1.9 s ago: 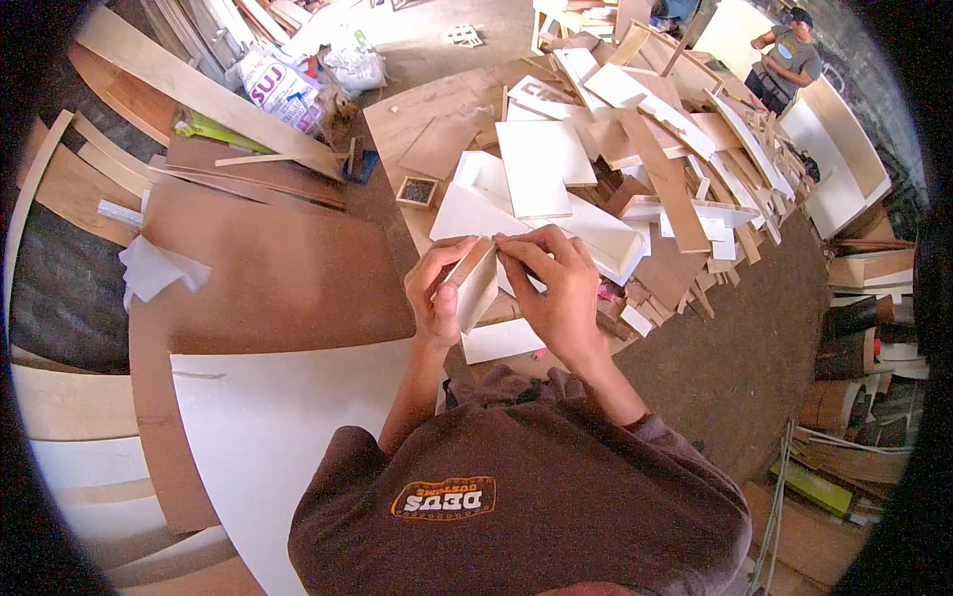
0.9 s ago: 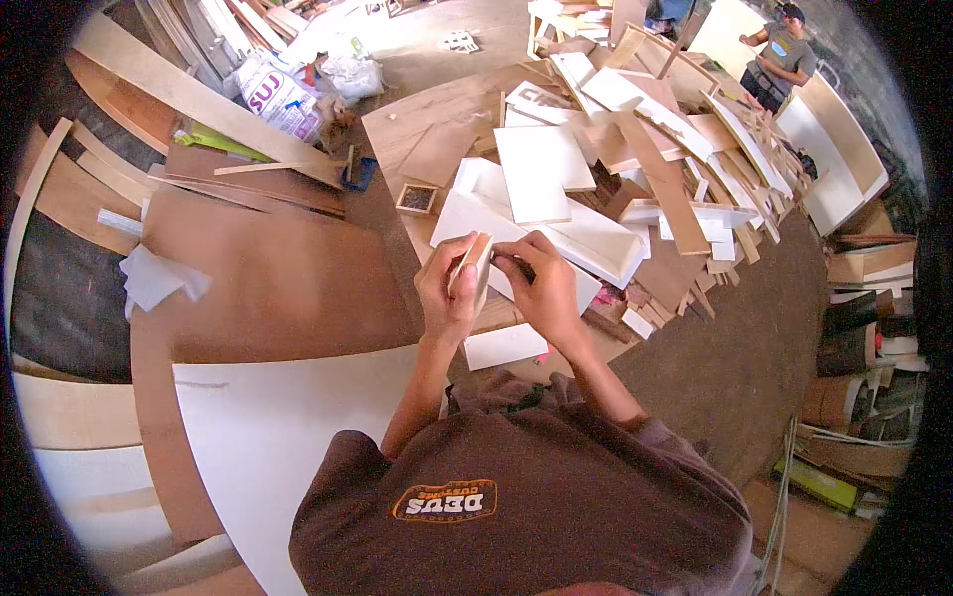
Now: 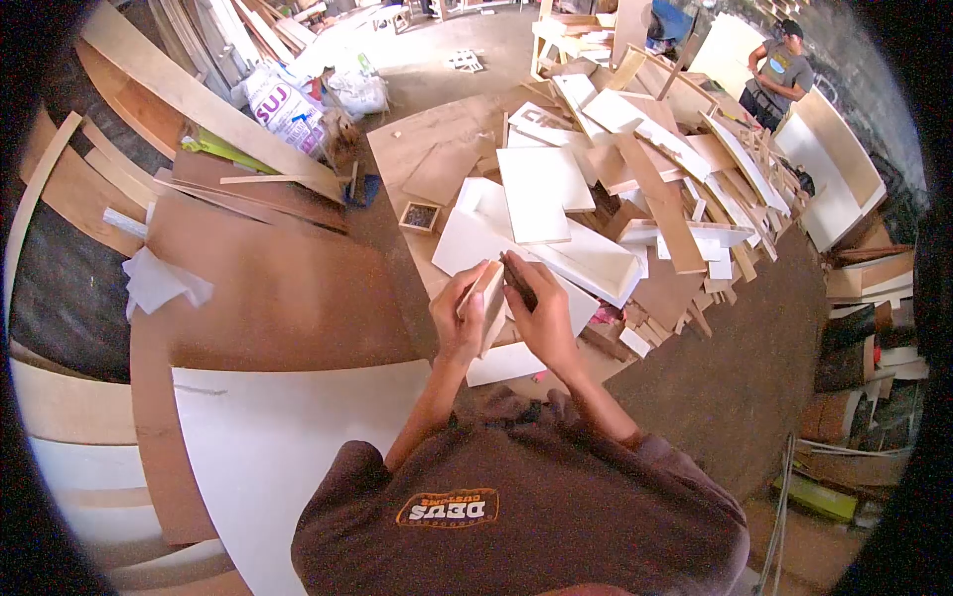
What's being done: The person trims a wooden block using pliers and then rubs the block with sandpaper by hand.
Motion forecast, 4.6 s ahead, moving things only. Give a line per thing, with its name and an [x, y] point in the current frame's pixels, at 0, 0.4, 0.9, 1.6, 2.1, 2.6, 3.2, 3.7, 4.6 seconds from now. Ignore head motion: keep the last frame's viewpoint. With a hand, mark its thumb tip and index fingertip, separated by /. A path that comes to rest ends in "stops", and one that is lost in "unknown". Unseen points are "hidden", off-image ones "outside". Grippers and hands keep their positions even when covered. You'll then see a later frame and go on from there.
pale rectangular wooden block: [490, 299] [496, 332] [485, 352] [493, 355] [493, 357] [494, 356] stops
rolled brown sandpaper: [518, 282] [518, 310] [505, 338] [509, 346] [508, 344] stops
left hand: [478, 293]/[484, 266] [481, 314]/[493, 303] [477, 336]/[480, 332] [479, 334]/[481, 340] [477, 339]/[471, 321] [479, 335]/[465, 321] [480, 338]/[467, 322] [482, 337]/[472, 322] [485, 337]/[476, 324]
right hand: [516, 291]/[513, 254] [514, 317]/[517, 295] [501, 344]/[502, 325] [510, 341]/[505, 331] [513, 337]/[508, 336] [512, 336]/[508, 335] [514, 340]/[517, 332] [512, 336]/[510, 327] [511, 340]/[509, 330]

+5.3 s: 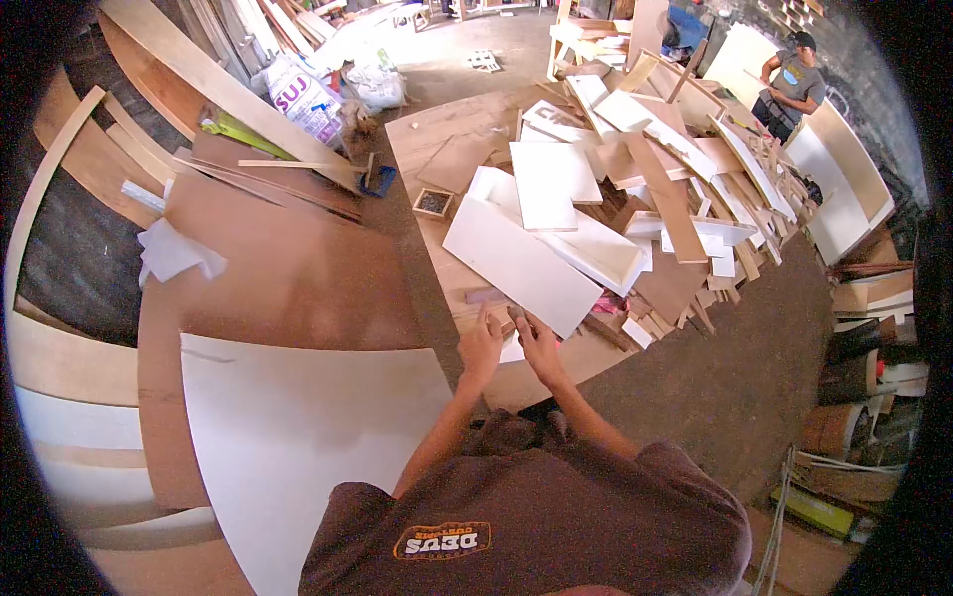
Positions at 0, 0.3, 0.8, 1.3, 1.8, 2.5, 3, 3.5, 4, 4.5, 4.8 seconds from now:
pale rectangular wooden block: [505, 331] [506, 332] [506, 331] [507, 329] [507, 330] [506, 330] [504, 333] [538, 317] [635, 249] [677, 267] [678, 257]
rolled brown sandpaper: [520, 319] [521, 322] [523, 325] [525, 325] [524, 326] [525, 334] [529, 331] [606, 298] [702, 225] [709, 220] [709, 187]
left hand: [495, 315]/[483, 300] [502, 316]/[485, 304] [505, 313]/[488, 303] [504, 311]/[488, 301] [506, 315]/[488, 304] [509, 317]/[489, 308] [517, 331]/[497, 311] [518, 306]/[507, 313] [577, 258]/[570, 238] [691, 259]/[667, 211] [681, 229]/[661, 207]
right hand: [521, 320]/[517, 312] [518, 323]/[518, 315] [521, 322]/[520, 312] [518, 324]/[521, 315] [520, 325]/[517, 320] [521, 329]/[520, 322] [527, 332]/[525, 327] [594, 303]/[610, 290] [684, 230]/[682, 218] [697, 232]/[696, 210] [706, 196]/[694, 174]

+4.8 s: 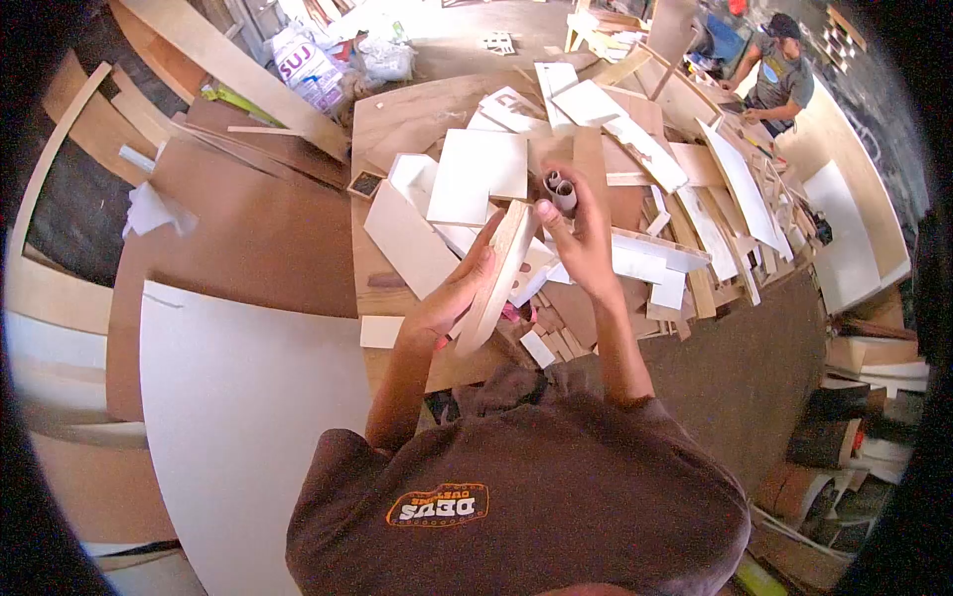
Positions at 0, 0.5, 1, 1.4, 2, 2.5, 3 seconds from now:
pale rectangular wooden block: [494, 277] [469, 269] [458, 242] [458, 239] [473, 260] [501, 280] [492, 291]
rolled brown sandpaper: [560, 191] [481, 208] [469, 274] [475, 281] [527, 226] [547, 226] [524, 265]
left hand: [486, 243]/[498, 212] [412, 232]/[467, 221] [399, 222]/[477, 203] [397, 232]/[482, 208] [481, 310]/[415, 230] [526, 341]/[435, 247] [512, 318]/[432, 245]
right hand: [541, 202]/[546, 172] [491, 220]/[495, 201] [488, 287]/[470, 256] [492, 293]/[485, 270] [531, 235]/[536, 214] [546, 239]/[538, 219] [528, 364]/[497, 250]

